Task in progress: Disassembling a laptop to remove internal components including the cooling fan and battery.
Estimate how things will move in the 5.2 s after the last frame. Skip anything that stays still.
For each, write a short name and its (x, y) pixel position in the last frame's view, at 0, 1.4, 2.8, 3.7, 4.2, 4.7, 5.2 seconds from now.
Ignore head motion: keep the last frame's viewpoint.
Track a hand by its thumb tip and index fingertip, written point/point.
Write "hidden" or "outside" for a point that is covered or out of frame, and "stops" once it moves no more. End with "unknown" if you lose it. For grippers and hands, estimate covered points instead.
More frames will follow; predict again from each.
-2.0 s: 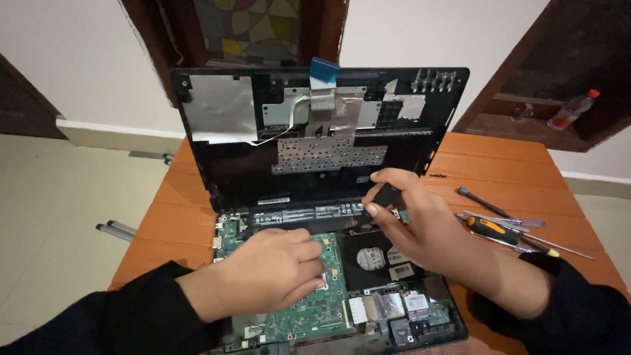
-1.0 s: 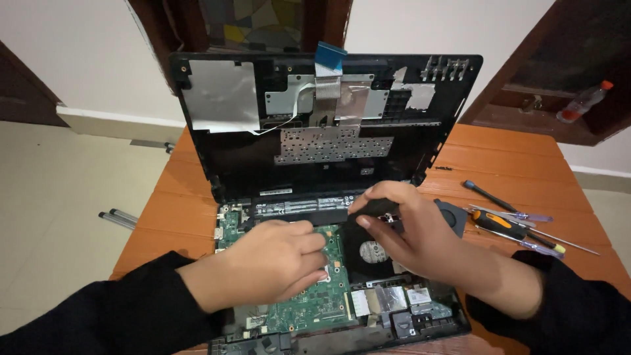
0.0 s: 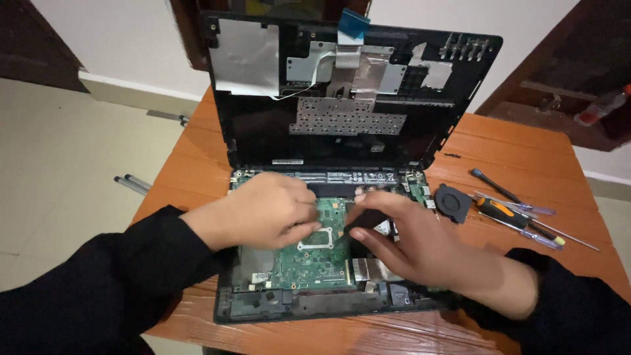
black-handled screwdriver: (368, 219) (393, 232) (378, 223) (372, 229) stops
left hand: (320, 228)/(306, 224) (303, 209)/(279, 210) (288, 176)/(271, 183) (274, 153)/(263, 168) (280, 165)/(260, 179) (284, 169)/(263, 181) (286, 174)/(267, 183)
right hand: (360, 234)/(358, 197) (372, 239)/(391, 230) (366, 242)/(370, 216) (354, 243)/(357, 218) (355, 247)/(359, 219) (353, 245)/(351, 234) (352, 245)/(351, 235)

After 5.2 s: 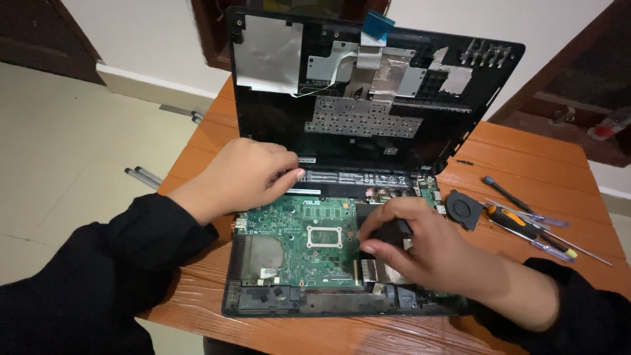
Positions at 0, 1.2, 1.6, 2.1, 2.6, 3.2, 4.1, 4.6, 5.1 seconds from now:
black-handled screwdriver: (388, 234) (370, 176) (362, 187) (373, 188) (376, 184) (377, 181) (375, 181) (436, 163) (412, 169)
left hand: (299, 173)/(280, 180) (310, 219)/(298, 206) stops
right hand: (365, 246)/(363, 235) (343, 188)/(363, 137) (339, 201)/(335, 191) (344, 196)/(340, 195) (346, 197)/(345, 197) (344, 196)/(345, 196) (345, 194)/(345, 196) (398, 181)/(403, 147) (393, 177)/(390, 166)

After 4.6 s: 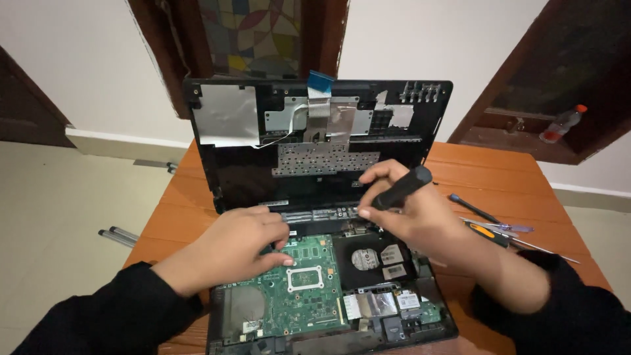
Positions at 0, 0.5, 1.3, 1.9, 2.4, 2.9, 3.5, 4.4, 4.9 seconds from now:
black-handled screwdriver: (394, 193) (376, 201) (372, 206) (373, 206) (364, 215) (357, 214) (349, 215) (347, 209) (344, 216)
left hand: (286, 259)/(275, 251) (287, 259)/(275, 251) (286, 259)/(274, 251) (287, 259)/(274, 250) (286, 259)/(274, 251) (287, 260)/(274, 251) (285, 259)/(273, 251) (353, 205)/(329, 204) (343, 214)/(349, 224)
right hand: (364, 215)/(363, 182) (359, 211)/(356, 200) (352, 217)/(352, 213) (350, 218)/(352, 214) (338, 226)/(337, 221) (333, 227)/(333, 224) (327, 230)/(329, 225) (326, 238)/(325, 240) (338, 231)/(333, 222)

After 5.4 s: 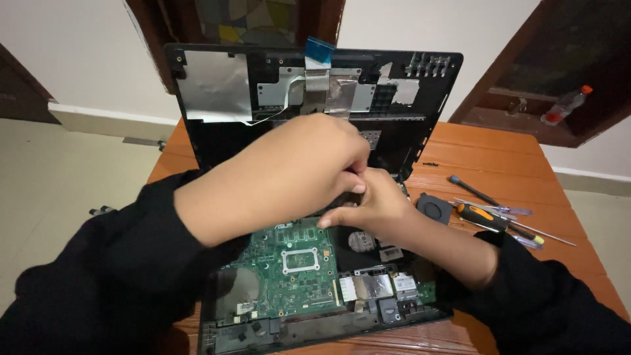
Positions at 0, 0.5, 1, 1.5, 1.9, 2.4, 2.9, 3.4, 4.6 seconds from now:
black-handled screwdriver: (343, 199) (336, 188) (332, 196) (330, 197) (337, 186) (334, 195) (345, 183) (339, 195) hidden
left hand: (356, 179)/(344, 185) (321, 168)/(353, 184) (340, 186)/(329, 183) (358, 168)/(314, 175) (354, 183)/(331, 166) (341, 179)/(328, 177) (368, 190)/(332, 172) (350, 190)/(340, 177) (378, 206)/(348, 185)
right hand: (320, 223)/(339, 200) (328, 208)/(331, 192) (327, 211)/(343, 204) (331, 201)/(327, 191) (331, 204)/(338, 199) (334, 209)/(335, 200) (336, 205)/(336, 179) (338, 208)/(330, 194) (332, 218)/(334, 214)

